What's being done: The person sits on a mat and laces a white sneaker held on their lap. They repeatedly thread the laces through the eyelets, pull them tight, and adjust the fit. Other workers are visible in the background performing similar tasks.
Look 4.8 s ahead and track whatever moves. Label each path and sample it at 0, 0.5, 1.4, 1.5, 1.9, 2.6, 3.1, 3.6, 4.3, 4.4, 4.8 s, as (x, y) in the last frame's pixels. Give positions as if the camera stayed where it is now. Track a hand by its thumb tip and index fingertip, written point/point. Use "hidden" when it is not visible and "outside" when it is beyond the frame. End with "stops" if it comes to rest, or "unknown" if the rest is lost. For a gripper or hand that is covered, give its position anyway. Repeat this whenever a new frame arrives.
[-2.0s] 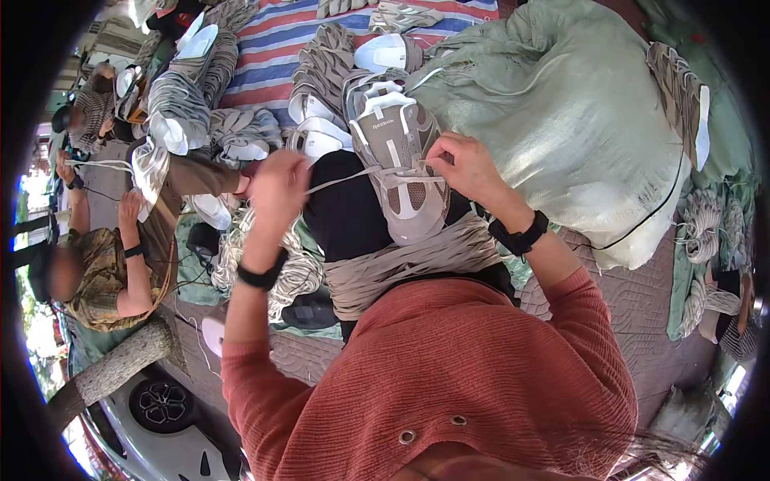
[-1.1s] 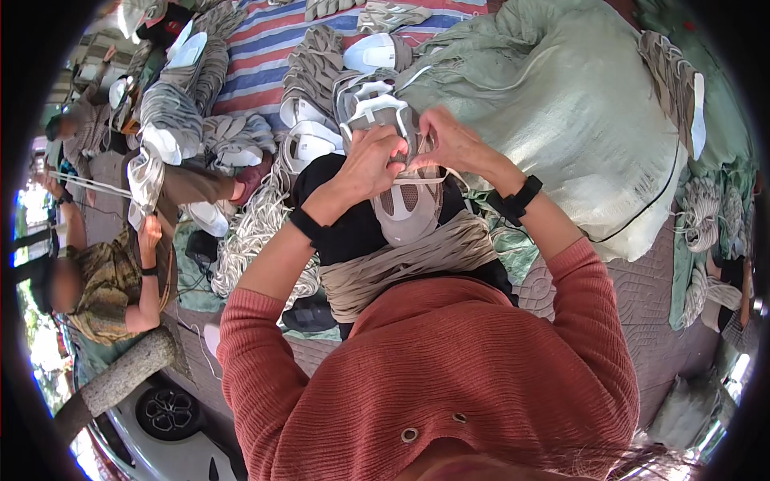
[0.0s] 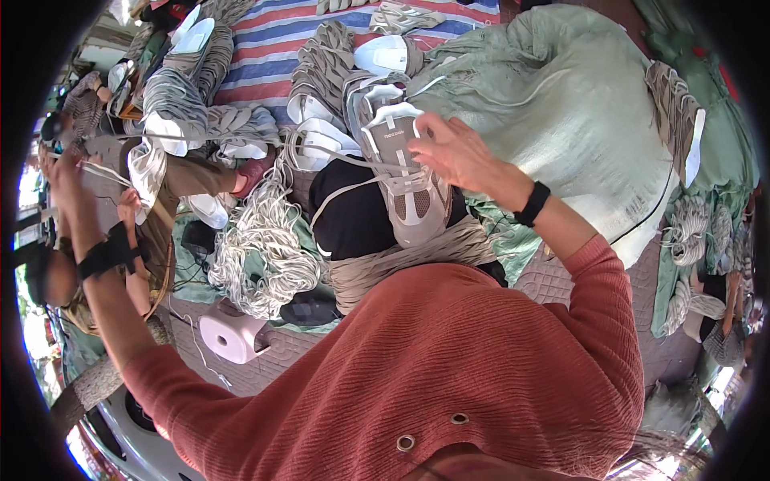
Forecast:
grey-beige sneaker upper: (407, 174) (417, 173) (413, 171) (413, 171) (413, 174) (409, 172) (451, 109) (477, 95) (409, 85) (385, 85) (411, 149)
flat beige shoelace: (395, 172) (380, 171) (399, 177) (400, 177) (396, 177) (400, 173) (555, 74) (593, 49) (565, 43) (547, 52) (421, 119)
left hand: (67, 151)/(69, 145) (91, 230)/(93, 238) (376, 176)/(375, 173) (376, 177)/(375, 174) (377, 174)/(378, 174) (373, 179)/(369, 158) (384, 152)/(392, 137) (420, 143)/(421, 119) (391, 78)/(395, 93) (360, 109)/(370, 110) (411, 187)/(428, 202)
right hand: (420, 163)/(418, 154) (434, 142)/(418, 144) (653, 148)/(650, 136) (633, 137)/(627, 126) (399, 154)/(389, 152) (424, 130)/(422, 135) (710, 93)/(705, 76) unknown

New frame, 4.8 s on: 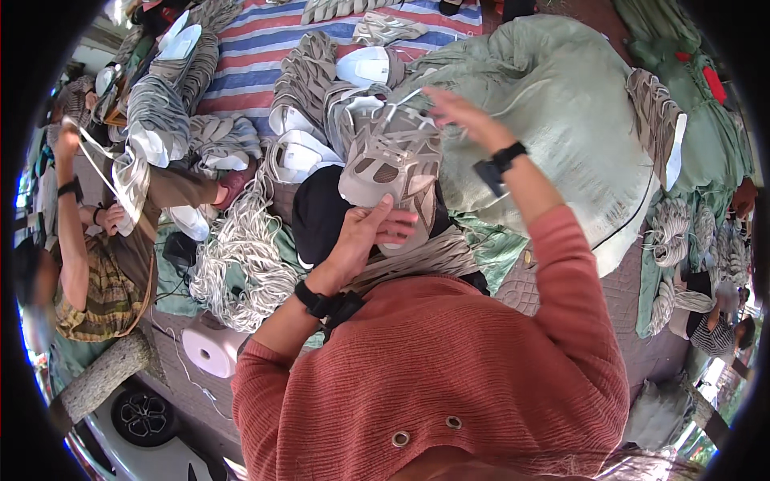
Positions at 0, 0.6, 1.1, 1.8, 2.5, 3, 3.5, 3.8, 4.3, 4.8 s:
grey-beige sneaker upper: (391, 162) (389, 173) (384, 180) (383, 192) (391, 192) (386, 192) (391, 194) (393, 195) (394, 194) (386, 192)
flat beige shoelace: (401, 132) (390, 170) (390, 170) (387, 184) (408, 188) (387, 193) (399, 194) (401, 192) (405, 190) (364, 199)
left hand: (390, 201)/(407, 214) (367, 202)/(337, 145) (381, 212)/(340, 165) (361, 184)/(362, 172) (397, 179)/(387, 170) (228, 259)/(239, 271) (379, 178)/(378, 169) (387, 185)/(388, 171) (389, 177)/(391, 171) (44, 235)/(46, 242)
right hand: (437, 93)/(429, 90) (361, 102)/(354, 110) (335, 131)/(336, 138) (459, 84)/(452, 81) (595, 94)/(587, 76) (415, 174)/(415, 172) (411, 184)/(411, 186) (410, 183)/(409, 189) (401, 174)/(388, 142) (396, 166)/(387, 147)

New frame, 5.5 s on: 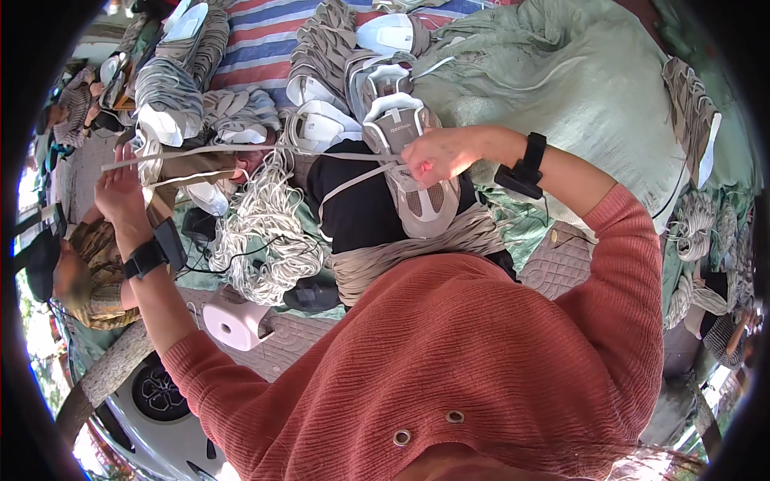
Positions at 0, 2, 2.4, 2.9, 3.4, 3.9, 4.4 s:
flat beige shoelace: (395, 165) (418, 164) (410, 163) (420, 160) (432, 155) (423, 163) (414, 162)
left hand: (105, 172)/(116, 154) (382, 163)/(381, 161) (386, 161)/(385, 161) (390, 177)/(382, 171) (403, 161)/(402, 150) (391, 127)/(395, 136) (272, 205)/(256, 218)
right hand: (428, 182)/(431, 176) (485, 103)/(476, 97) (407, 159)/(400, 157) (477, 75)/(467, 77) (666, 80)/(657, 71) (463, 125)/(450, 124) (450, 130)/(440, 123)

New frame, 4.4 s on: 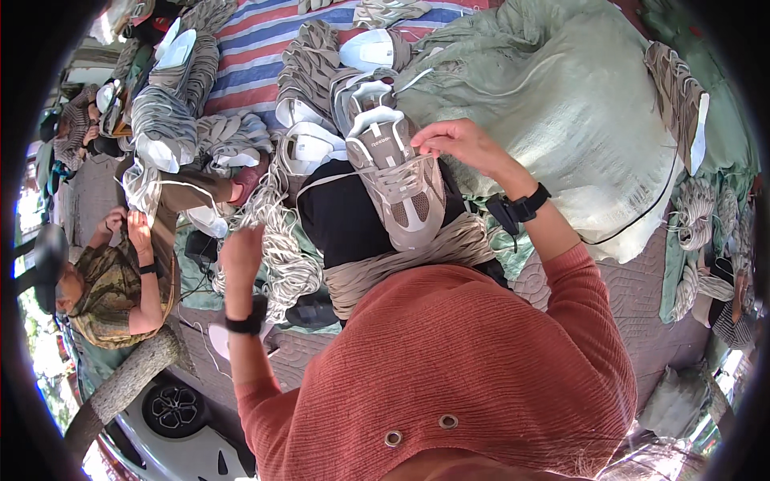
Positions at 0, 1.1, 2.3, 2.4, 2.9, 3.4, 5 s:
grey-beige sneaker upper: (398, 178) (406, 181) (397, 180) (397, 180) (393, 180) (398, 178) (389, 197)
flat beige shoelace: (396, 178) (408, 182) (392, 175) (392, 174) (384, 174) (391, 169) (373, 191)
left hand: (265, 227)/(251, 240) (402, 169)/(406, 156) (115, 178)/(119, 179) (124, 175)/(128, 172) (170, 150)/(178, 149) (157, 158)/(160, 160) (65, 137)/(70, 101)
right hand: (427, 143)/(418, 137) (413, 162)/(418, 166) (408, 164)/(401, 155) (408, 167)/(404, 161) (426, 185)/(425, 180) (420, 147)/(419, 142) (323, 143)/(308, 147)

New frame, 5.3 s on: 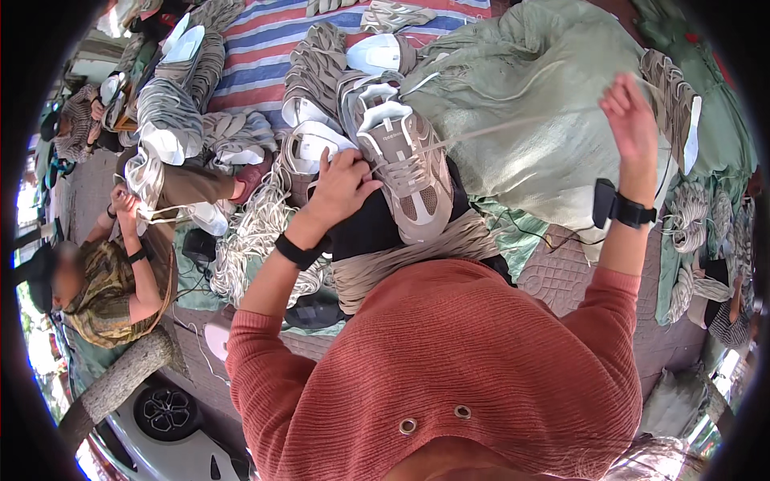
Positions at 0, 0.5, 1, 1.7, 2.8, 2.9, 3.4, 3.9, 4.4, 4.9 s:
left hand: (371, 174)/(364, 162) (156, 248)/(159, 244) (208, 233)/(205, 225) (393, 178)/(388, 167) (381, 167)/(389, 150) (381, 167)/(389, 150) (364, 163)/(356, 161) (376, 153)/(377, 154) (187, 187)/(197, 170) (178, 296)/(180, 288)
right hand: (627, 78)/(614, 80) (612, 156)/(607, 153) (427, 173)/(423, 168) (431, 165)/(430, 167) (414, 163)/(413, 154) (413, 163)/(412, 155) (425, 157)/(431, 150) (409, 142)/(404, 138) (399, 132)/(401, 135) (582, 139)/(581, 141)

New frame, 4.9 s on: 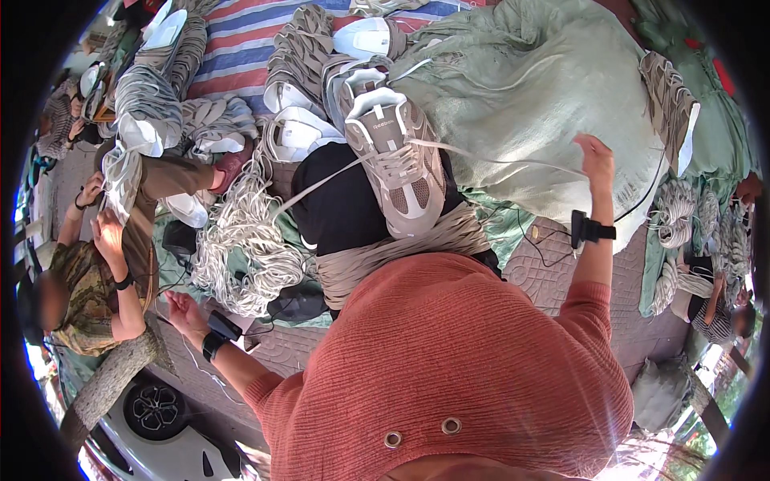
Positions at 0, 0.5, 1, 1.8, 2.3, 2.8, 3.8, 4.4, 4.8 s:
left hand: (160, 296)/(162, 286) (355, 152)/(355, 150) (367, 155)/(370, 147) (385, 149)/(386, 143) (367, 128)/(372, 126) (375, 151)/(375, 146) (382, 159)/(382, 151) (382, 151)/(379, 142) (377, 155)/(374, 148)
right hand: (577, 134)/(575, 136) (398, 117)/(392, 111) (397, 121)/(393, 117) (405, 144)/(408, 143) (584, 106)/(583, 103) (484, 106)/(473, 94) (414, 146)/(402, 143) (408, 129)/(408, 121) (412, 150)/(403, 142)

